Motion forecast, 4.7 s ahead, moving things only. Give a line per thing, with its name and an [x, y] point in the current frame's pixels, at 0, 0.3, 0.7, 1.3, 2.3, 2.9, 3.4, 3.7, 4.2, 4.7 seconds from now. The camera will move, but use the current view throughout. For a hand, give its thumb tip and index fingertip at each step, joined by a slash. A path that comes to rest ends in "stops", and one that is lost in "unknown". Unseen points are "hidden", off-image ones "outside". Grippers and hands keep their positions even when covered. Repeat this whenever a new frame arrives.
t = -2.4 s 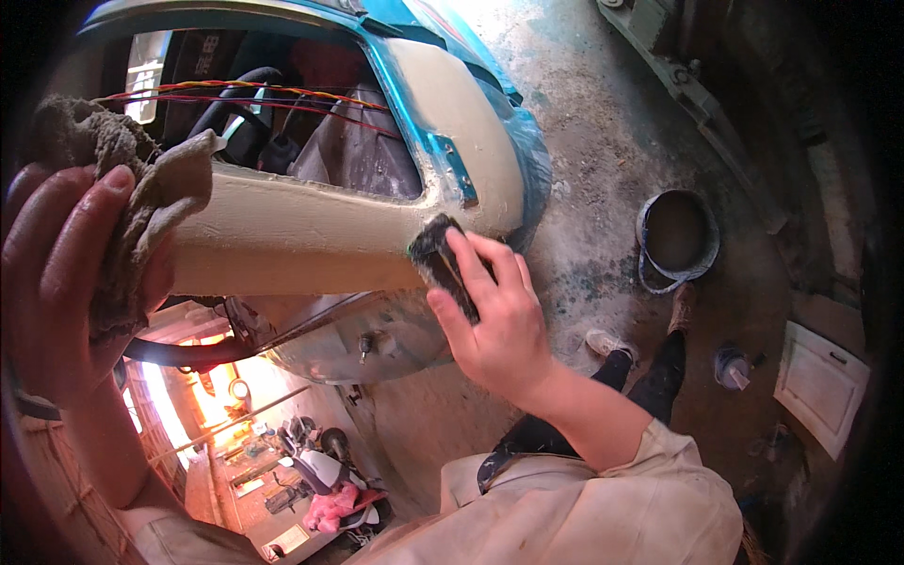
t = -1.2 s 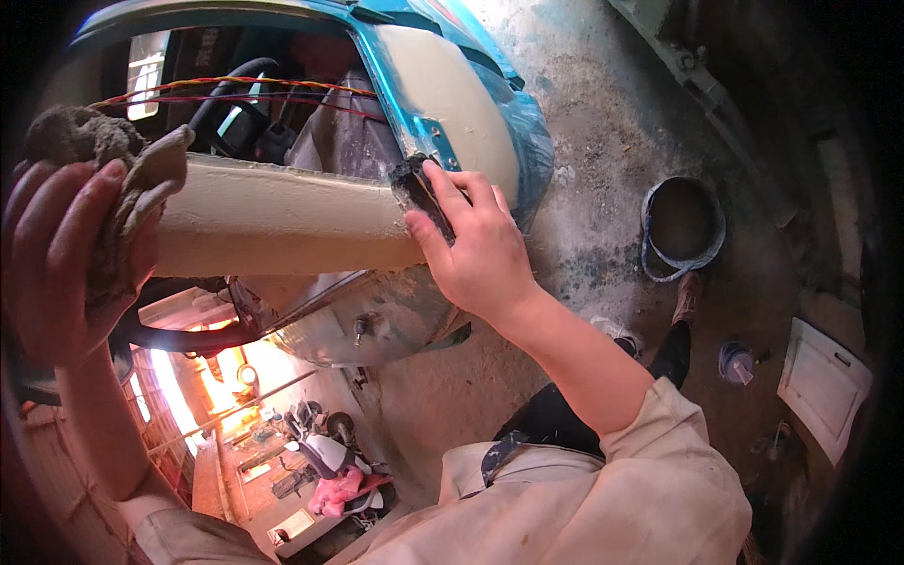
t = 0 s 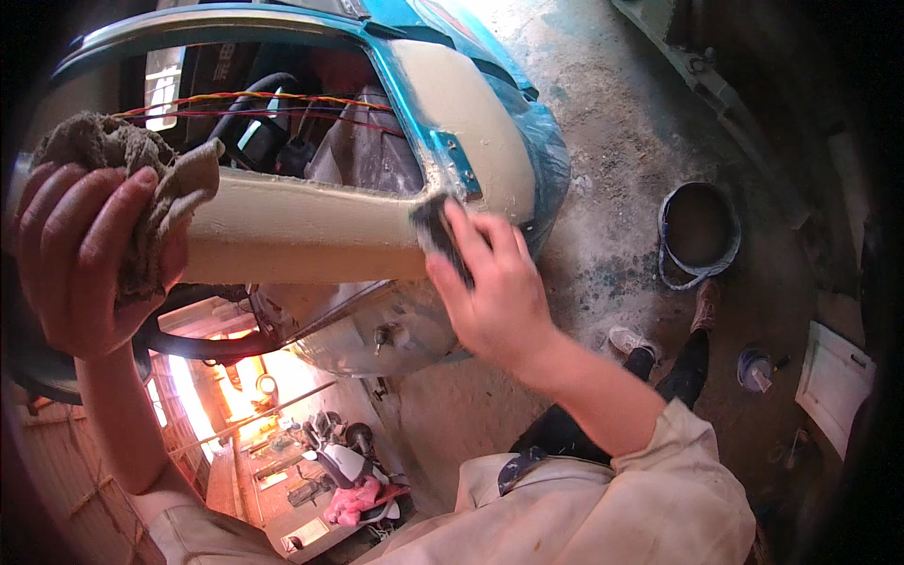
black sanding block: [442, 237] [442, 204] [439, 215] [535, 263] [634, 304] [663, 283] [498, 240] [472, 256] [453, 261] [492, 250]
dirty gray-brown rag: [134, 181] [133, 176] [135, 176] [267, 208] [405, 209] [425, 236] [269, 152] [248, 174] [235, 185] [263, 155]
left hand: [151, 221]/[130, 174] [147, 212]/[131, 170] [147, 214]/[132, 174] [305, 193]/[296, 187] [479, 221]/[464, 219] [435, 256]/[420, 222] [280, 226]/[285, 193] [250, 268]/[279, 217] [260, 267]/[288, 219] [300, 198]/[304, 205]
right hand: [434, 265]/[453, 207] [434, 237]/[453, 186] [430, 248]/[453, 193] [530, 279]/[546, 234] [635, 315]/[635, 281] [654, 301]/[663, 264] [506, 268]/[498, 218] [479, 273]/[466, 238] [473, 256]/[453, 246] [494, 253]/[483, 233]

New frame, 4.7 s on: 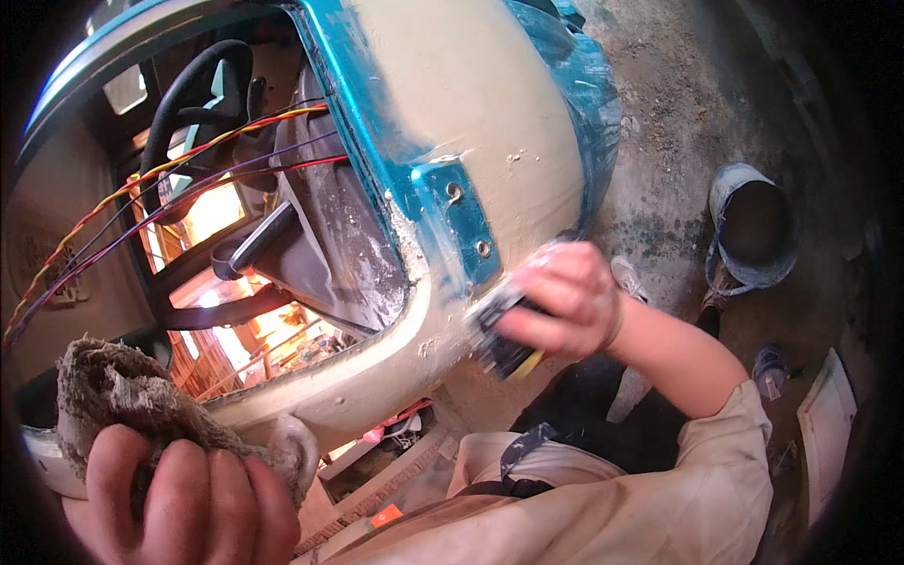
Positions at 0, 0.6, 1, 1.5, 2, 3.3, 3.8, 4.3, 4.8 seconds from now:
black sanding block: [508, 333] [455, 366] [438, 367] [472, 348] [547, 300] [496, 336] [474, 345] [520, 326] [642, 358]
dirty gray-brown rag: [155, 417] [148, 406] [162, 391] [160, 389] [155, 402] [159, 403] [156, 383] [162, 431] [264, 310]
left hand: [229, 472]/[237, 464] [275, 469]/[305, 430] [252, 468]/[256, 451] [257, 460]/[244, 452] [256, 461]/[238, 457] [252, 475]/[244, 476] [257, 484]/[249, 480] [257, 507]/[249, 496] [375, 391]/[353, 379]
right hand: [513, 324]/[497, 317] [483, 342]/[462, 346] [475, 343]/[445, 352] [492, 330]/[467, 334] [521, 312]/[517, 310] [505, 332]/[480, 330] [498, 342]/[464, 349] [507, 355]/[505, 326] [612, 400]/[644, 335]

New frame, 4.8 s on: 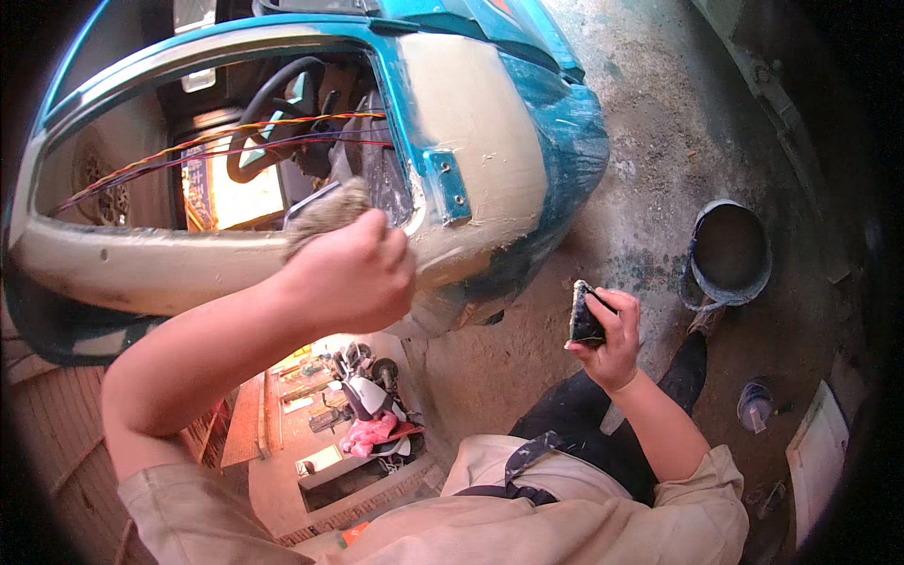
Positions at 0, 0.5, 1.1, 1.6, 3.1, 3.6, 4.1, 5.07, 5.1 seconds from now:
black sanding block: [586, 315] [695, 359] [745, 367] [715, 351] [495, 231] [503, 215] [502, 204] [496, 202] [503, 190]
dirty gray-brown rag: [328, 216] [512, 195] [525, 201] [356, 227] [256, 242] stops
left hand: [381, 287]/[369, 275] [552, 237]/[543, 228] [559, 220]/[551, 214] [384, 243]/[375, 236] [366, 243]/[351, 249] stops
right hand: [561, 349]/[588, 296] [673, 385]/[699, 339] [730, 381]/[751, 349] [700, 361]/[718, 332] [482, 234]/[499, 205] [490, 220]/[511, 191] [491, 220]/[514, 194] [488, 215]/[510, 187] [491, 205]/[513, 178]

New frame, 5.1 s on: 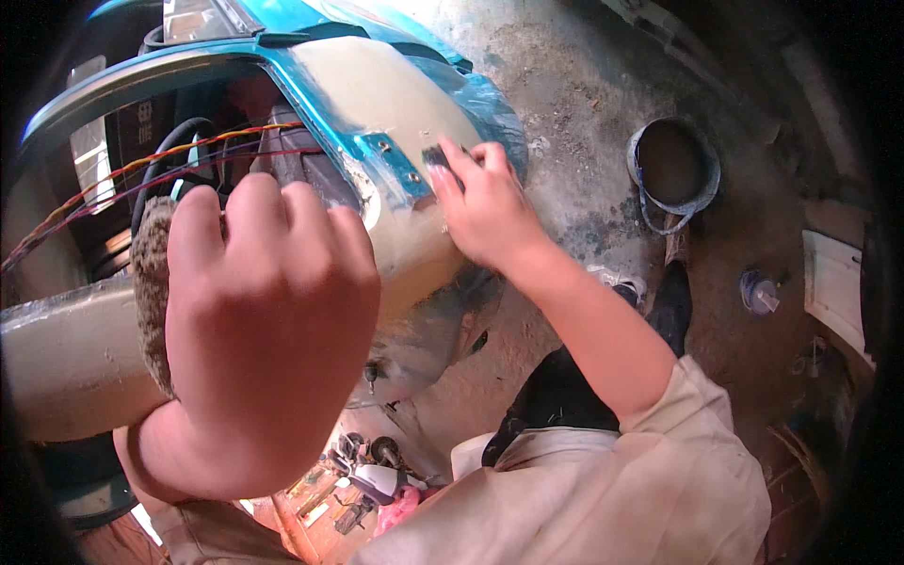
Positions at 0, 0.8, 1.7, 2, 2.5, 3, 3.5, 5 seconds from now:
black sanding block: [444, 168] [426, 148] [442, 167] [399, 130] [424, 163] [468, 216] [587, 246] [671, 238]
dirty gray-brown rag: [153, 288] [156, 287] [172, 300] [160, 304] [168, 321] [171, 300] [403, 260] [499, 246]
left hand: [305, 252]/[293, 268] [305, 264]/[289, 275] [288, 301]/[282, 315] [300, 280]/[294, 294] [308, 280]/[297, 282] [311, 264]/[298, 283] [472, 264]/[459, 253] [515, 258]/[491, 246]
right hand: [438, 188]/[448, 154] [420, 173]/[421, 135] [415, 201]/[412, 157] [401, 162]/[399, 128] [417, 177]/[411, 143] [458, 239]/[451, 195] [587, 252]/[581, 219] [665, 229]/[663, 223]

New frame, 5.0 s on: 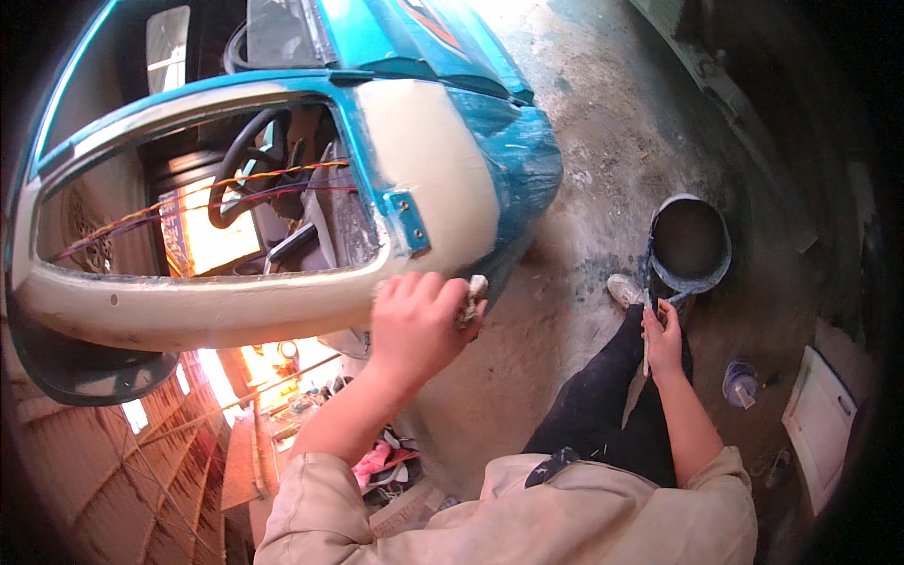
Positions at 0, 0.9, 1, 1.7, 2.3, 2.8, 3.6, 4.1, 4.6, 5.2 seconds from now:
black sanding block: [650, 316] [444, 224] [454, 216] [445, 261] [436, 235] [503, 204] [440, 178] [432, 176] [405, 186] [423, 181]
dirty gray-brown rag: [463, 297] [205, 243] [214, 244] [230, 246] [217, 244] [179, 248] [187, 258] stops
left hand: [473, 307]/[456, 296] [185, 249]/[175, 226] [197, 251]/[188, 230] [192, 279]/[194, 239] [195, 274]/[189, 244] [213, 289]/[204, 254] [211, 277]/[208, 271] [211, 281]/[208, 277] [211, 274]/[209, 274] [211, 271]/[208, 275]
right hand: [645, 308]/[650, 300] [443, 247]/[439, 190] [452, 240]/[438, 185] [458, 277]/[405, 223] [423, 251]/[448, 198] [477, 213]/[504, 179] [430, 203]/[421, 168] [426, 205]/[408, 174] [409, 216]/[385, 187] [423, 211]/[399, 186]

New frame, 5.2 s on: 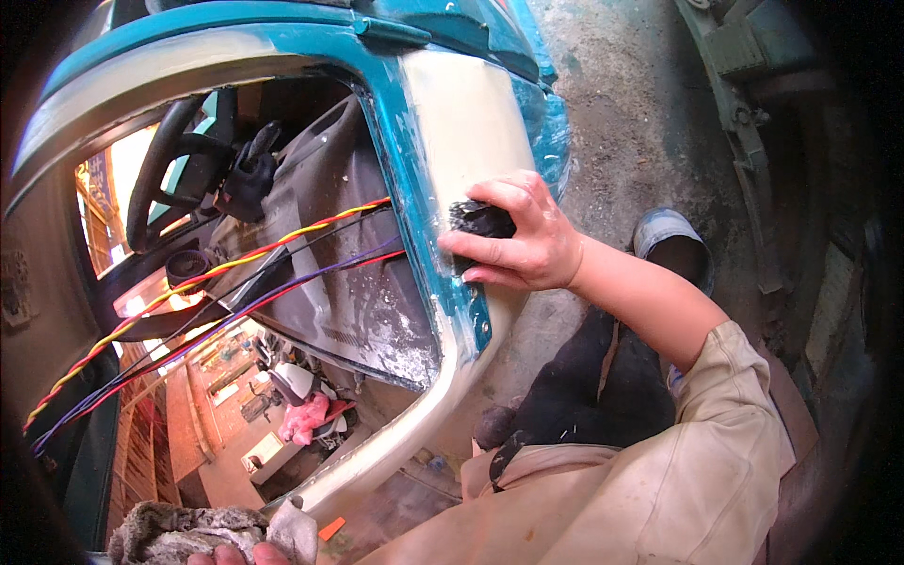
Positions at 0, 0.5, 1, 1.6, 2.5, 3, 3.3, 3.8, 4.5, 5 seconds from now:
black sanding block: [480, 234] [506, 228] [468, 240] [470, 239] [491, 229] [460, 120] [475, 109] [580, 256] [680, 284] [732, 304]
dirty gray-brown rag: [209, 531] [207, 530] [206, 526] [204, 529] [206, 532] [207, 533] [204, 532] [244, 519] [435, 317] [424, 87]
left hand: [263, 540]/[256, 538] [266, 542]/[256, 537] [267, 543]/[252, 536] [268, 539]/[254, 530] [269, 539]/[255, 536] [271, 546]/[257, 540] [268, 547]/[260, 540] [210, 501]/[176, 517] [515, 304]/[505, 295] [459, 116]/[456, 105]
right hand: [473, 274]/[448, 242] [485, 268]/[459, 255] [463, 278]/[432, 269] [469, 276]/[439, 264] [467, 272]/[447, 235] [431, 149]/[445, 87] [450, 132]/[472, 73] [608, 230]/[580, 225] [704, 258]/[681, 250] [747, 281]/[729, 280]

